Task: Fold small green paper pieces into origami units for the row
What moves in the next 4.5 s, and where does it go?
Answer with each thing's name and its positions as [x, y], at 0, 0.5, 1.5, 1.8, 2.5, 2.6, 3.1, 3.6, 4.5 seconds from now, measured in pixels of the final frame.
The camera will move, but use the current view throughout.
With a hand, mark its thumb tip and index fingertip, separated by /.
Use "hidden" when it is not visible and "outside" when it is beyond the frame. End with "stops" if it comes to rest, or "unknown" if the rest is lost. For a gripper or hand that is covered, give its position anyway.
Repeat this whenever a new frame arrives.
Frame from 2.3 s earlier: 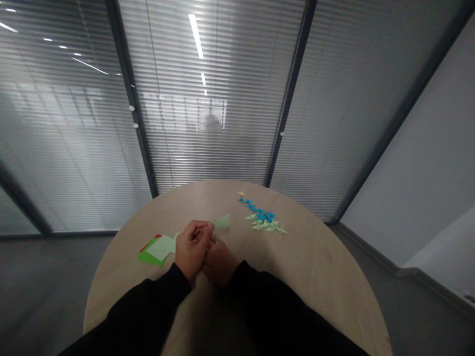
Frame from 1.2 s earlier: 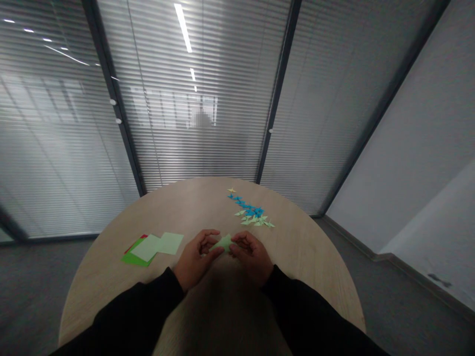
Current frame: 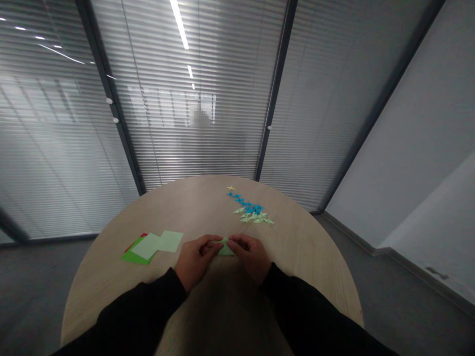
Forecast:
light green paper square: [225, 248] [225, 250] [223, 243] [222, 244] [222, 244] [222, 244] [222, 244] [222, 243] [223, 235]
left hand: [221, 245]/[222, 241] [222, 246]/[223, 243] [216, 236]/[215, 237] [213, 233]/[214, 237] [218, 236]/[220, 244] [217, 236]/[220, 243] [224, 239]/[223, 249] [223, 240]/[223, 247] [230, 244]/[228, 255]

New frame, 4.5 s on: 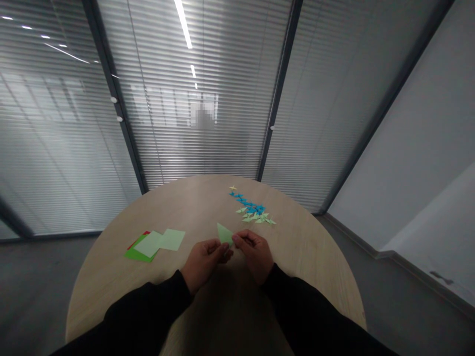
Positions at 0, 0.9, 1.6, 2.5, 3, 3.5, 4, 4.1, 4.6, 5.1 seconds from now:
light green paper square: [225, 235] [217, 241] [217, 244] [226, 242] stops
left hand: [231, 244]/[230, 256] [214, 229]/[214, 241] [214, 229]/[215, 238] [220, 237]/[217, 229] [225, 256]/[229, 242] [227, 247]/[222, 235] [227, 245]/[223, 237] [227, 245]/[223, 238] [225, 242]/[220, 236] [223, 239]/[219, 234]
right hand: [234, 237]/[234, 242] [223, 242]/[224, 248] [222, 246]/[220, 252] [236, 239]/[235, 236] [238, 245]/[234, 240] [231, 248]/[234, 238] [231, 242]/[236, 244] [231, 242]/[234, 242] [230, 240]/[230, 241] [232, 239]/[232, 240]

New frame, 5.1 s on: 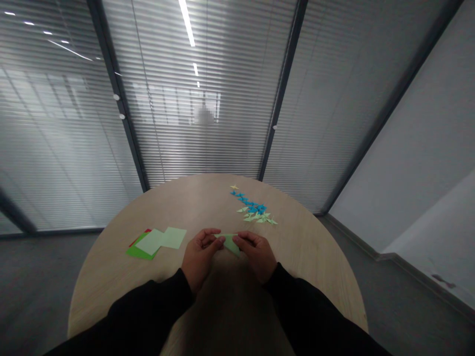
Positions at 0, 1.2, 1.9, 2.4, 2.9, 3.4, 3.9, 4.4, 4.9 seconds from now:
light green paper square: [230, 242] [226, 244] [227, 236] [230, 234] [231, 236] [225, 237] [218, 241] [218, 243] [226, 234]
left hand: [224, 238]/[220, 232] [224, 235]/[221, 243] [233, 243]/[233, 250] [235, 249]/[233, 257] [238, 251]/[235, 262] [222, 230]/[225, 242] [215, 226]/[217, 231] [215, 226]/[217, 233] [222, 232]/[219, 225]
right hand: [233, 238]/[233, 239] [230, 240]/[232, 244] [236, 234]/[235, 238] [238, 232]/[238, 236] [239, 232]/[238, 236] [233, 235]/[233, 240] [224, 244]/[225, 249] [224, 243]/[223, 252] [226, 241]/[231, 246]

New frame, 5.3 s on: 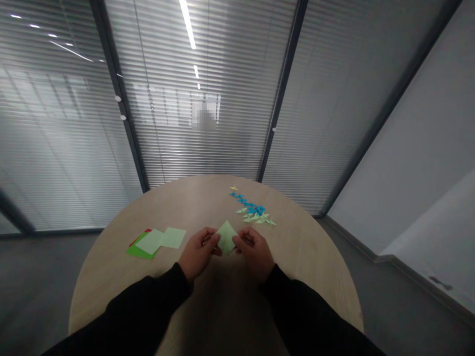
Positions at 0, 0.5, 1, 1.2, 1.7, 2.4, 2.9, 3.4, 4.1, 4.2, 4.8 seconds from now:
light green paper square: [226, 237] [228, 234] [230, 238] [229, 237] [227, 241] [228, 243] [229, 242] [226, 251] stops
left hand: [223, 235]/[221, 238] [219, 234]/[216, 228] [219, 248]/[227, 241] [222, 245]/[223, 244] [224, 242]/[220, 231] [224, 241]/[223, 237] [224, 241]/[224, 236] [230, 257]/[228, 265] [233, 252]/[230, 262] stops
right hand: [233, 238]/[238, 241] [233, 240]/[238, 229] [238, 243]/[233, 239] [240, 244]/[231, 237] [232, 241]/[238, 232] [232, 240]/[235, 236] [235, 237]/[234, 238] [231, 247]/[233, 247] [229, 248]/[231, 253] [230, 246]/[230, 252] [230, 243]/[231, 251]

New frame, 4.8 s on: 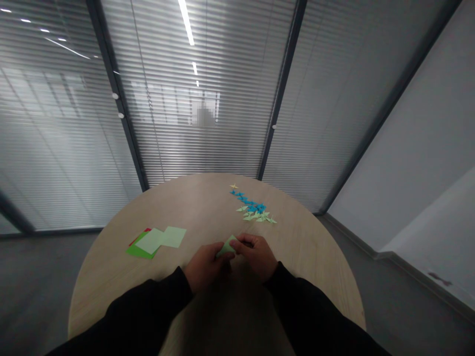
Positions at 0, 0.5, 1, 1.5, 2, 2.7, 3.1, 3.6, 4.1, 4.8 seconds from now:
light green paper square: [227, 247] [228, 246] [227, 247] [228, 240] [226, 237] [227, 240] [228, 242] [228, 242] [223, 238] [231, 230]
left hand: [234, 253]/[232, 263] [232, 253]/[230, 260] [233, 254]/[232, 264] [233, 246]/[232, 256] [230, 245]/[229, 256] [231, 247]/[228, 256] [232, 250]/[229, 258] [224, 235]/[229, 250] [219, 236]/[217, 220] [222, 252]/[229, 234]
right hand: [231, 241]/[232, 249] [230, 241]/[231, 250] [231, 242]/[233, 248] [228, 245]/[231, 252] [231, 241]/[235, 246] [236, 239]/[235, 233] [236, 240]/[234, 233] [239, 247]/[235, 247] [231, 248]/[224, 242] [240, 240]/[239, 237]

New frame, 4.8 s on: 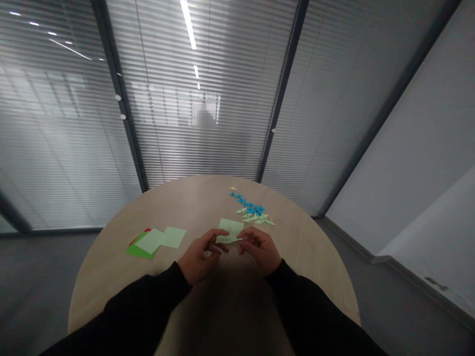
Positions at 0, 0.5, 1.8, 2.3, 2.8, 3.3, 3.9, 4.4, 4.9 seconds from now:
light green paper square: [230, 231] [230, 236] [229, 244] [229, 244] [227, 240] [228, 245] [224, 236] [213, 256] [218, 244]
left hand: [221, 253]/[228, 235] [226, 245]/[222, 240] [226, 244]/[229, 239] [225, 243]/[228, 238] [222, 240]/[224, 235] [226, 244]/[224, 248] [222, 236]/[223, 240] [215, 226]/[218, 230] [228, 240]/[227, 247]
right hand: [239, 242]/[238, 239] [237, 239]/[244, 241] [232, 239]/[233, 241] [232, 239]/[233, 242] [227, 243]/[227, 246] [228, 246]/[232, 252] [223, 243]/[223, 255] [215, 263]/[220, 271] [220, 251]/[224, 263]

